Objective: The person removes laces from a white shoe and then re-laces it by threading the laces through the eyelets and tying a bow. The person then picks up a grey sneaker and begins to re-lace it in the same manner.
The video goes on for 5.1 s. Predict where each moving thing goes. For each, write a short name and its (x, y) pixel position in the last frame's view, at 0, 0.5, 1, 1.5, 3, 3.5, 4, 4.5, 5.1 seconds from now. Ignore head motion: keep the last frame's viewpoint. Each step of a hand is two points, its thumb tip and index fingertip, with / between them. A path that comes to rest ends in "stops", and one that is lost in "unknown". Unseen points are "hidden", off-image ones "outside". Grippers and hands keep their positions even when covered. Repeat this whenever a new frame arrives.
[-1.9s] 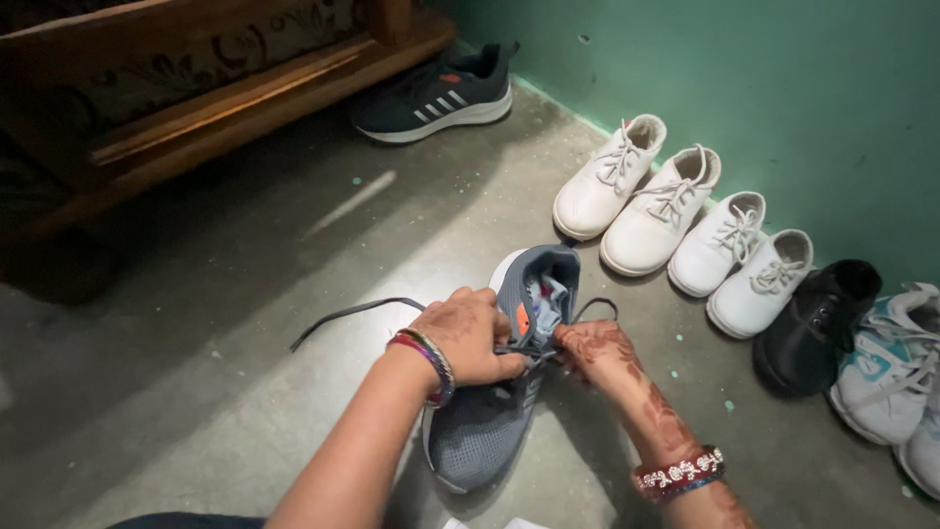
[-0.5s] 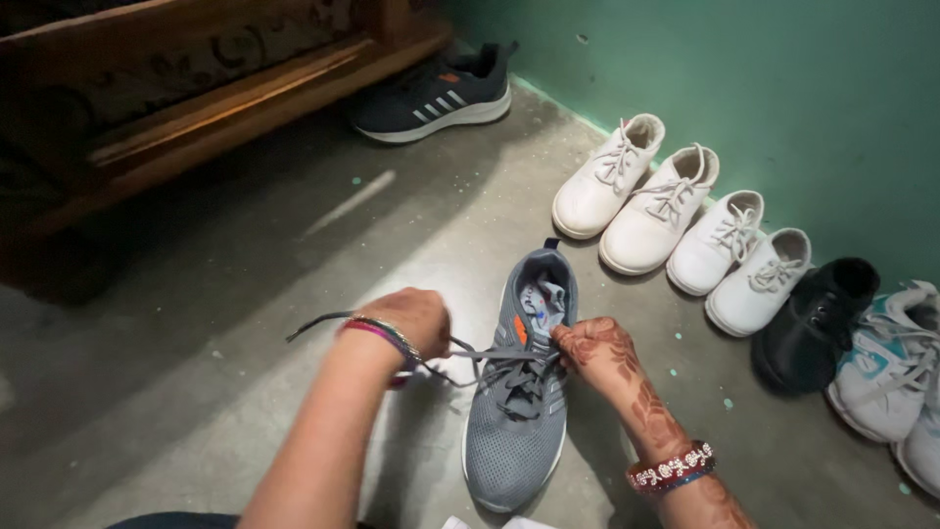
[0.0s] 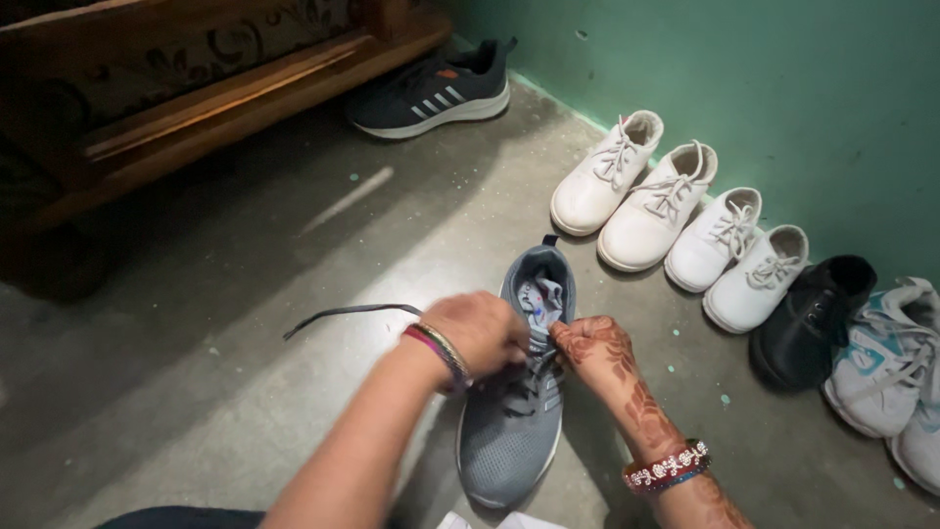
dark grey shoelace: (526, 367) (540, 348) (484, 349) (532, 359) (528, 373) (511, 376) (513, 371) (527, 364) (545, 352)
left hand: (512, 353)/(517, 346) (522, 344)/(530, 336) (434, 347)/(442, 346) (523, 341)/(532, 341) (518, 332)/(560, 274) (497, 347)/(523, 316) (499, 362)/(519, 310) (494, 363)/(521, 320) (493, 369)/(520, 322)
right hand: (552, 325)/(561, 354) (553, 322)/(563, 354) (553, 325)/(562, 354) (552, 320)/(564, 357) (547, 340)/(552, 308) (534, 374)/(528, 314) (529, 354)/(530, 321) (542, 324)/(552, 316) (577, 319)/(579, 309)

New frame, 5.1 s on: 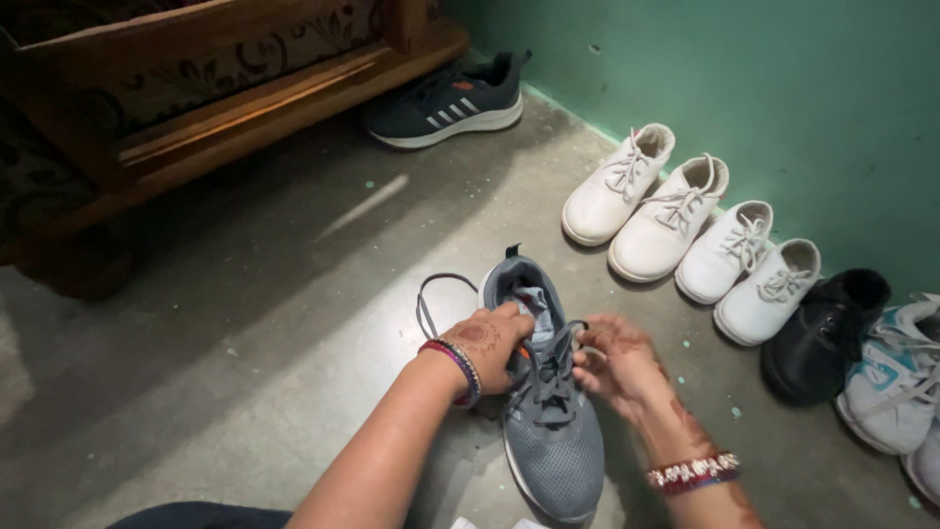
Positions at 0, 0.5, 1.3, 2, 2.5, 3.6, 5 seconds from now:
grey sneaker with orange tag: (542, 388) (542, 387) (543, 390) (544, 389) (544, 394) (546, 380) (603, 402)
dark grey shoelace: (555, 361) (536, 375) (534, 376) (536, 376) (582, 391) (553, 374) (607, 388)
left hand: (504, 377)/(531, 331) (511, 386)/(532, 333) (510, 398)/(525, 342) (513, 396)/(525, 344) (513, 401)/(523, 349) (545, 383)/(533, 340) (579, 373)/(577, 360)
right hand: (587, 329)/(589, 318) (545, 369)/(544, 351) (546, 372)/(542, 355) (545, 374)/(539, 347) (639, 311)/(646, 303) (575, 378)/(563, 321) (638, 402)/(645, 366)

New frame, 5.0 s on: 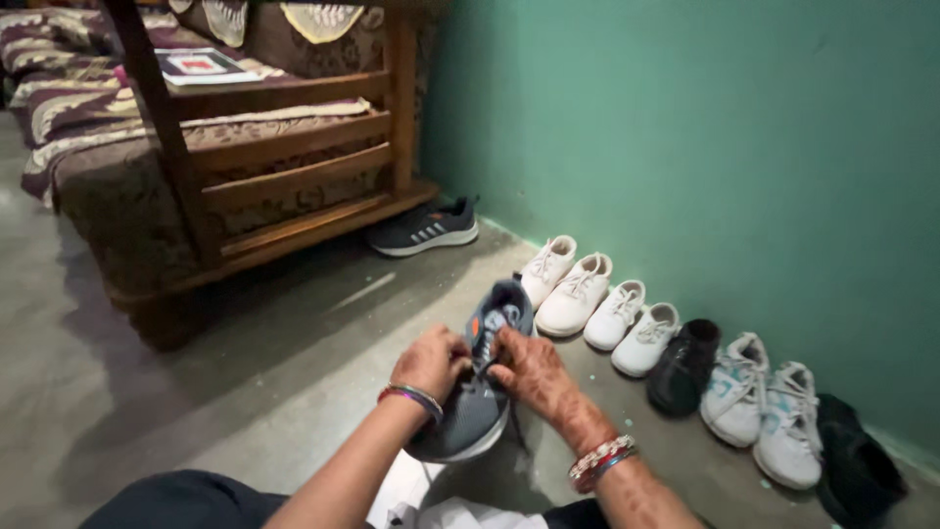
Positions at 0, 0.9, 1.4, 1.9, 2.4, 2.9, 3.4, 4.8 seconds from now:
grey sneaker with orange tag: (477, 376) (587, 321) (576, 326) (520, 358) (513, 399) (509, 398) (498, 394) (499, 400)
dark grey shoelace: (479, 367) (582, 282) (561, 268) (498, 316) (503, 382) (508, 394) (478, 377) (501, 396)
left hand: (465, 362)/(466, 356) (532, 261)/(559, 234) (519, 202)/(518, 239) (462, 283)/(481, 311) (485, 373)/(498, 377) (506, 388)/(500, 398) (436, 350)/(447, 361) (482, 385)/(493, 369)
right hand: (493, 371)/(495, 349) (623, 325)/(633, 294) (596, 330)/(618, 300) (546, 348)/(550, 329) (534, 391)/(532, 370) (524, 397)/(521, 377) (529, 397)/(524, 380) (520, 402)/(513, 384)

